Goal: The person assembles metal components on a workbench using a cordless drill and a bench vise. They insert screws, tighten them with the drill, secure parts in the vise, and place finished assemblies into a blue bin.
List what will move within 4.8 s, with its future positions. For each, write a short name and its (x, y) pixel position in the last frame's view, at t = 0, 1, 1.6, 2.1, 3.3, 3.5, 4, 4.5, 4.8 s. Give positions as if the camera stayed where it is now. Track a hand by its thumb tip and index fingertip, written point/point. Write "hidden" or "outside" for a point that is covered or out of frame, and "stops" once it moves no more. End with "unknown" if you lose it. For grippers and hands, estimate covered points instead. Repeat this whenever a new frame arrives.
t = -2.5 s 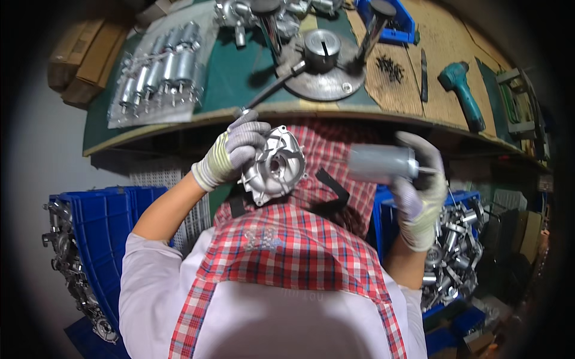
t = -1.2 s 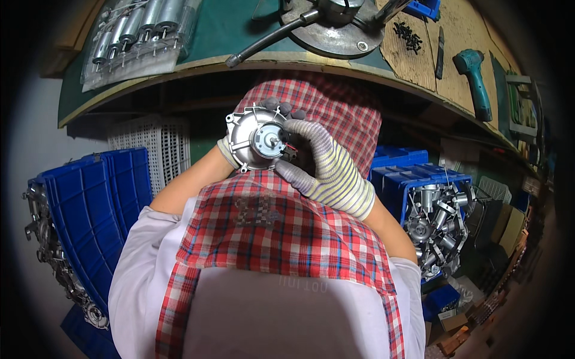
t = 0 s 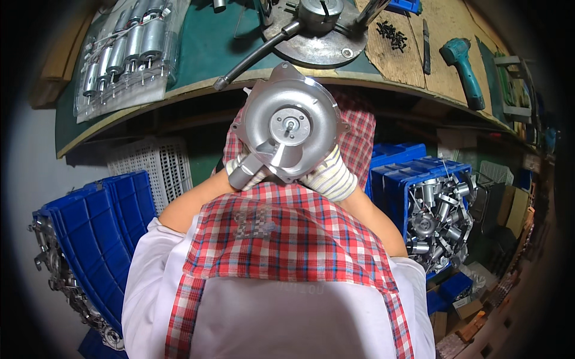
round cast aluminium housing: (289, 126) (231, 74) (271, 86) (293, 102) (286, 98) (282, 98) (286, 100) (278, 88) (278, 89)
small black screw: hidden hidden hidden (312, 94) hidden hidden hidden (289, 81) (290, 84)
small black screw: hidden hidden hidden hidden (302, 91) (289, 91) (277, 86) (268, 83) (271, 88)
left hand: (293, 143)/(278, 98) (265, 79)/(253, 45) (269, 96)/(259, 57) (293, 97)/(291, 77) (297, 102)/(288, 76) (300, 102)/(290, 78) (299, 107)/(291, 79) (278, 94)/(272, 72) (284, 97)/(272, 69)
right hand: (288, 158)/(283, 145) (404, 65)/(409, 63) (395, 51)/(391, 50) (321, 102)/(324, 94) (315, 99)/(311, 86) (299, 103)/(300, 92) (301, 96)/(317, 89) (386, 32)/(386, 27) (355, 56)/(355, 49)

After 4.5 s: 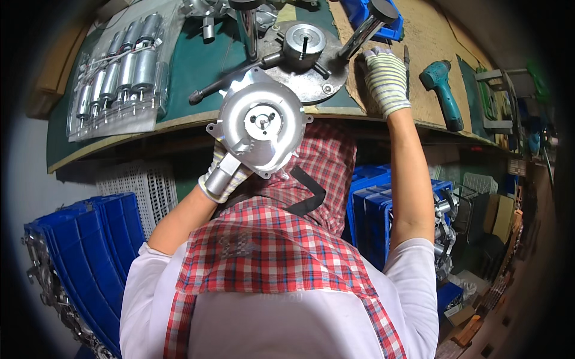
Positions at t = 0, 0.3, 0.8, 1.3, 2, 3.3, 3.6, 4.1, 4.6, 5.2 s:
round cast aluminium housing: (261, 123) (262, 125) (274, 133) (222, 167) (227, 161) (233, 164) stops
teal cordless drill: (441, 90) (441, 90) (441, 90) (436, 80) (392, 187) (330, 192) (325, 190) (321, 189) (320, 187) (317, 199)
small black screw: (272, 117) (273, 120) (288, 130) hidden hidden hidden hidden hidden hidden hidden
small black screw: (252, 118) (255, 124) (273, 133) hidden hidden hidden hidden hidden hidden hidden
left hand: (262, 130)/(257, 107) (267, 133)/(256, 105) (274, 134)/(265, 110) (205, 146)/(220, 142) (217, 150)/(225, 135) (234, 165)/(232, 146) (232, 164)/(232, 146) (232, 166)/(230, 148) (231, 166)/(229, 145) (231, 161)/(232, 140)
right hand: (367, 62)/(367, 56) (334, 98)/(334, 89) (286, 156)/(297, 147) (435, 92)/(453, 84) (381, 213)/(379, 194) (324, 219)/(312, 208) (318, 218)/(308, 206) (324, 216)/(310, 208) (316, 214)/(303, 206) (326, 231)/(316, 210)

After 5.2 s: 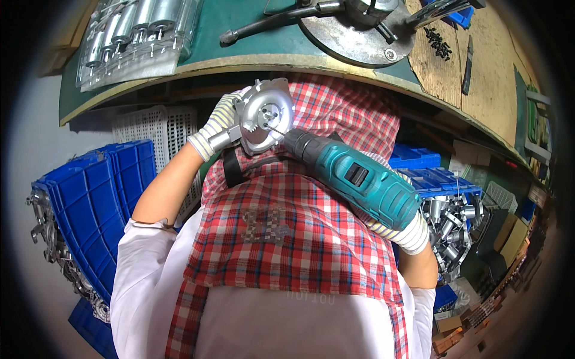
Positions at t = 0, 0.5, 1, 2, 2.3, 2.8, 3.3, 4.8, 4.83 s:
round cast aluminium housing: (266, 117) (264, 115) outside outside outside outside outside outside outside
teal cordless drill: (358, 178) (383, 176) (519, 187) (511, 106) (511, 106) (511, 106) (511, 106) hidden hidden
steel vise lever handle: (277, 20) (277, 20) (277, 20) hidden hidden (328, 57) (344, 61) (451, 56) (451, 56)
left hand: (264, 115)/(268, 92) (260, 105)/(267, 90) outside (359, 3)/outside (362, 4)/outside (370, 6)/(399, 1) (372, 7)/outside unknown
right hand: (359, 215)/(354, 189) (364, 213)/(365, 186) (496, 183)/(505, 166) (345, 150)/(335, 127) (240, 76)/(253, 77) (270, 87)/(275, 83) (298, 98)/(293, 90) unknown

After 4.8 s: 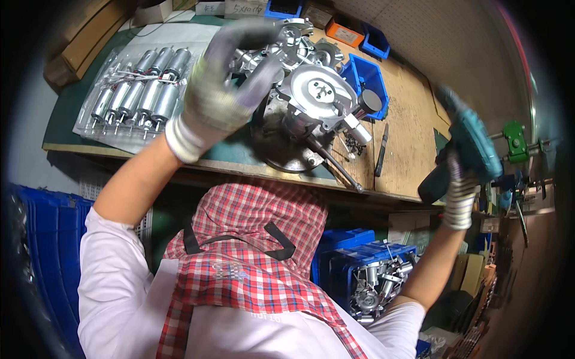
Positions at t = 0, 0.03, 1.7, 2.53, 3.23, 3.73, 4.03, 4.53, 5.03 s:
teal cordless drill: (467, 144) (475, 141) (412, 42) (400, 24) (398, 31) (413, 40) (403, 41) stops
left hand: (274, 67)/(277, 29) (297, 60)/(302, 16) (415, 87)/(419, 67) (385, 66)/(413, 55) (390, 71)/(419, 62) (402, 89)/(419, 63) (415, 81)/(416, 38) (407, 80)/(423, 48) (414, 77)/(428, 49)
right hand: (449, 158)/(456, 150) (451, 152)/(456, 144) outside outside (405, 25)/outside (415, 37)/(428, 7) (416, 44)/(435, 18) (418, 45)/(445, 22) (416, 18)/(427, 18)

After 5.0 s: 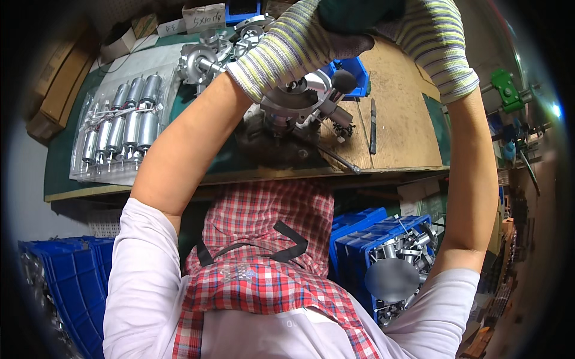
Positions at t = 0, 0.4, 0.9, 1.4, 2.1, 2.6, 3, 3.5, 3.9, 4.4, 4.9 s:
teal cordless drill: (359, 13) (344, 9) (344, 12) (343, 15) (348, 21) (351, 16) outside (430, 66) (447, 88) (395, 121) (400, 129)
steel vise lever handle: (329, 153) (329, 153) (329, 153) (329, 153) (329, 153) (329, 153) (329, 153) (329, 153) (329, 153) (313, 155) (291, 155)
left hand: (378, 44)/(387, 12) (375, 34)/(364, 15) (383, 9)/outside (353, 38)/(357, 1) (361, 61)/(368, 24) (354, 61)/(348, 31) (358, 49)/(337, 9) (312, 19)/outside (376, 183)/(399, 164) (356, 194)/(349, 191) (262, 152)/(254, 131)
right hand: outside outside outside outside (381, 3)/outside outside outside (385, 1)/outside (432, 95)/(446, 83) (400, 129)/(401, 108) (350, 112)/(342, 122)

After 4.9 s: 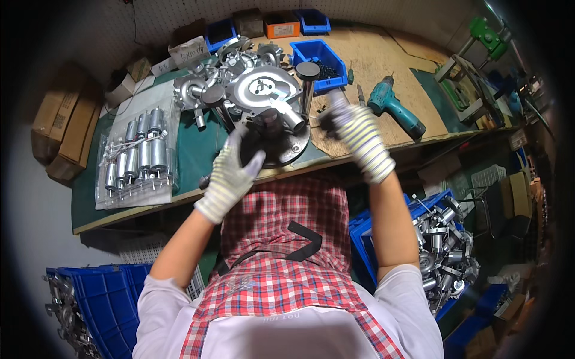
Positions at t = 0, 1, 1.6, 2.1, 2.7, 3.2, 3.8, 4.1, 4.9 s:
round cast aluminium housing: (262, 90) (374, 177) (458, 287) hidden hidden hidden hidden hidden hidden
silver cylindrical motor: (270, 121) (365, 210) hidden hidden hidden hidden hidden hidden hidden
steel vise lever handle: (290, 154) (232, 164) stops
silver cylindrical motor: hidden hidden hidden (129, 131) (132, 131) (101, 115) (325, 178) (331, 182) (302, 212)
round cast aluminium housing: hidden hidden hidden (233, 71) (233, 71) (233, 71) (233, 71) (235, 71) (245, 236)
left hand: (259, 154)/(249, 137) (353, 206)/(363, 199) (247, 182)/(258, 160) (117, 137)/(105, 132) (144, 116)/(128, 116) (79, 118)/(67, 105) (181, 70)/(159, 61) (246, 87)/(229, 61) (249, 223)/(246, 210)
right hand: (328, 99)/(329, 111) (358, 211)/(396, 187) (456, 290)/(457, 302) (484, 239)/(490, 236) (426, 189)/(431, 180) (360, 164)/(360, 145) (317, 188)/(327, 161) (327, 193)/(338, 168) (301, 226)/(304, 197)

